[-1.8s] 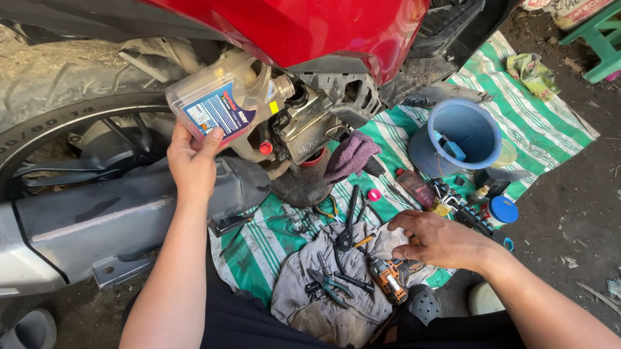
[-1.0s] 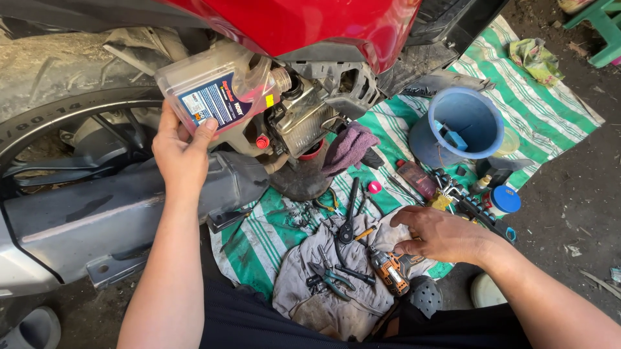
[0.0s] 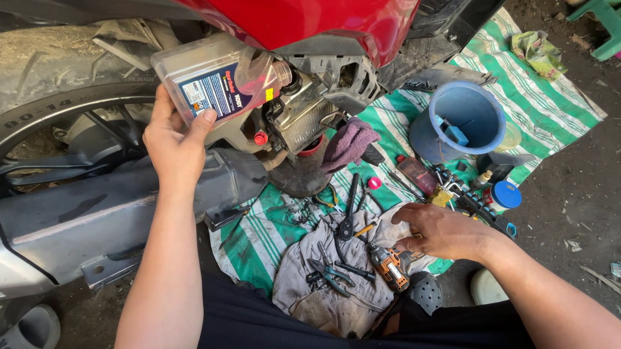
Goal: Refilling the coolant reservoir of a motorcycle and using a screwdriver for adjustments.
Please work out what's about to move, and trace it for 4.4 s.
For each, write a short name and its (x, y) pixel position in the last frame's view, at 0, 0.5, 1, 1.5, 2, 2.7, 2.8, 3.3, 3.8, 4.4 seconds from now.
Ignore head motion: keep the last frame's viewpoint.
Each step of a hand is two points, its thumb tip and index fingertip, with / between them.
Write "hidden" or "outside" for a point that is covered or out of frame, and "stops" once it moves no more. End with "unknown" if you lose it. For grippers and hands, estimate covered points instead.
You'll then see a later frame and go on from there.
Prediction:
clear plastic coolant bottle with blue label: (219, 81) (217, 82) (218, 83) (216, 80) (215, 79) (213, 75) (217, 77) (213, 71) (218, 64) (218, 65)
left hand: (211, 111)/(165, 85) (210, 111)/(164, 84) (211, 111)/(163, 83) (209, 111)/(160, 82) (210, 111)/(160, 80) (203, 112)/(167, 64) (204, 112)/(170, 64) (199, 103)/(168, 52) (196, 81)/(168, 32) (191, 95)/(175, 29)

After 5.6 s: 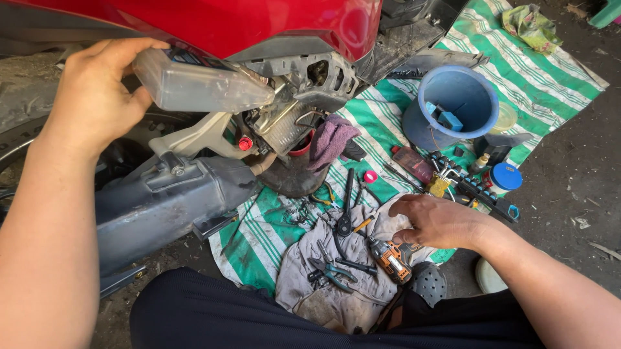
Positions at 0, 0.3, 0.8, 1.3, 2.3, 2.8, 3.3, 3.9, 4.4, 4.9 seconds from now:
clear plastic coolant bottle with blue label: (201, 83) (202, 85) (204, 88) (208, 126) (420, 164) (430, 160) (386, 186) (376, 190) (388, 196) (393, 199)
left hand: (141, 95)/(158, 45) (140, 91)/(161, 48) (131, 89)/(163, 54) (182, 153)/(155, 131) (377, 341)/(373, 303) (346, 289)/(328, 290) (363, 253)/(342, 187) (370, 246)/(341, 179) (366, 248)/(346, 184) (372, 249)/(341, 189)
right hand: (400, 237)/(395, 217) (400, 238)/(394, 216) (400, 238)/(396, 218) (398, 240)/(401, 221) (435, 196)/(420, 154) (451, 199)/(434, 159) (416, 221)/(391, 182) (396, 229)/(379, 187) (405, 235)/(391, 200) (407, 235)/(392, 195)

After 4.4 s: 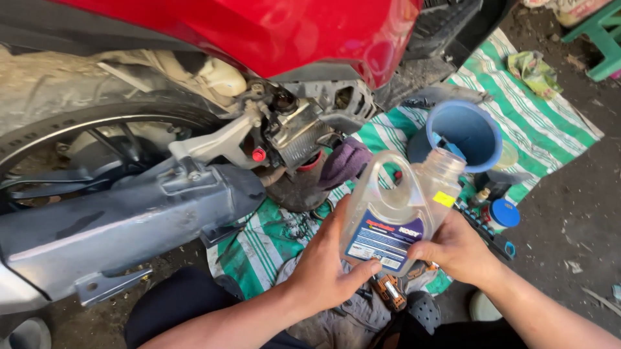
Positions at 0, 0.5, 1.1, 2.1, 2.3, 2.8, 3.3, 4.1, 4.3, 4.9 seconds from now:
clear plastic coolant bottle with blue label: (398, 213) (401, 217) (387, 230) (383, 235) (381, 234) (386, 253) (390, 256) (399, 252) stops
left hand: (373, 263)/(358, 196) (376, 265)/(350, 201) (365, 267)/(347, 230) (260, 140)/(255, 129) (263, 139)/(255, 126) (292, 201)/(281, 184) (311, 204)/(297, 194) (294, 125)/(273, 114) (295, 125)/(276, 113) (296, 125)/(279, 112)
right hand: (410, 254)/(397, 217) (412, 255)/(398, 212) (398, 268)/(387, 228) (405, 262)/(389, 221) (404, 261)/(390, 224) (419, 279)/(404, 242) (425, 272)/(407, 238) (431, 269)/(415, 227) stops

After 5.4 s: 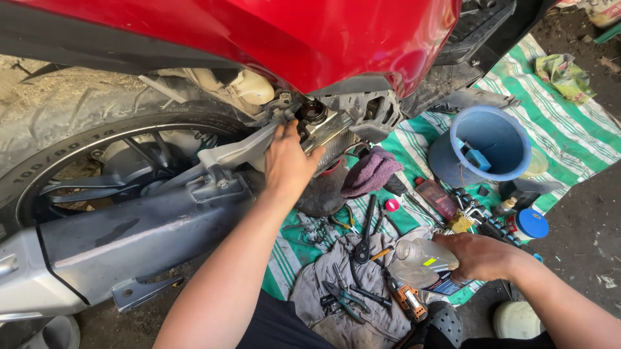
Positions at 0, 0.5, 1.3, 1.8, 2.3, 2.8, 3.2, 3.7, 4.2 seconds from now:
clear plastic coolant bottle with blue label: (425, 265) (411, 298) (421, 273) (422, 267) (418, 266) (429, 265) (461, 248) (505, 237) (538, 237)
left hand: (318, 150)/(294, 124) (358, 315)/(341, 294) (356, 310)/(347, 288) (355, 303)/(348, 282) (344, 263)/(340, 236) (349, 278)/(344, 251) (350, 278)/(344, 248) (371, 263)/(367, 252) (376, 218)/(375, 216)
right hand: (458, 280)/(439, 244) (439, 305)/(418, 282) (447, 287)/(434, 263) (446, 281)/(437, 257) (443, 279)/(431, 253) (454, 286)/(450, 264) (470, 271)/(478, 254) (517, 252)/(521, 229) (561, 267)/(561, 231)

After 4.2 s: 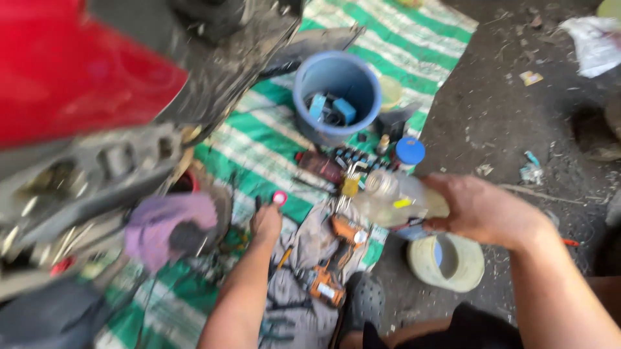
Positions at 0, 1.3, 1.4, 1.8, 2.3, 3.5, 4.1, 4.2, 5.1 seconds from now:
clear plastic coolant bottle with blue label: (403, 204) (378, 246) (342, 274) outside (263, 337) (264, 308) outside outside (290, 346)
pink bottle cap: (279, 198) (291, 205) (261, 246) (219, 335) (207, 331) (217, 313) outside outside (234, 327)
left hand: (277, 217)/(276, 214) (296, 219)/(289, 184) (273, 263)/(266, 221) outside/(234, 300) outside/(226, 307) (211, 299)/(222, 328) outside outside outside/(213, 320)
right hand: (430, 233)/(422, 187) (408, 260)/(387, 217) (386, 285)/(357, 240) outside/(288, 338) outside/(266, 310) (296, 336)/(267, 303) outside/(288, 328) outside/(284, 335) outside/(287, 305)

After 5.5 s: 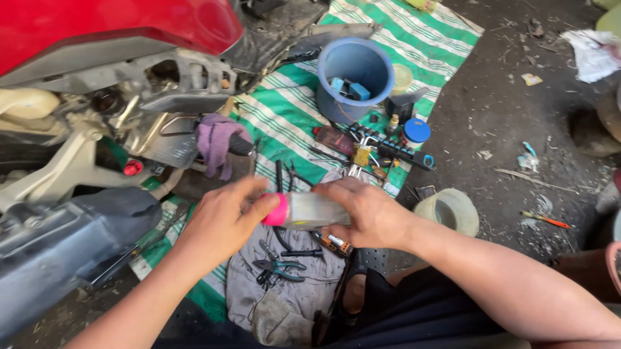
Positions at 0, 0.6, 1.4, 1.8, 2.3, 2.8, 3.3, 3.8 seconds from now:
clear plastic coolant bottle with blue label: (316, 210) (397, 165) (371, 137) stops
pink bottle cap: (275, 209) (381, 157) (356, 129) stops
left hand: (272, 211)/(268, 184) (274, 263)/(277, 224) (228, 286)/(234, 273) (213, 289)/(237, 233) (199, 201)/(277, 181) (220, 341)/(245, 287) (209, 287)/(197, 270) (100, 167)/(74, 130)
right hand: (328, 233)/(314, 192) (405, 182)/(408, 160) (416, 149)/(417, 143) (400, 157)/(399, 150) outside/(173, 255) (338, 191)/(346, 172) (306, 221)/(301, 195) (305, 222)/(301, 196)

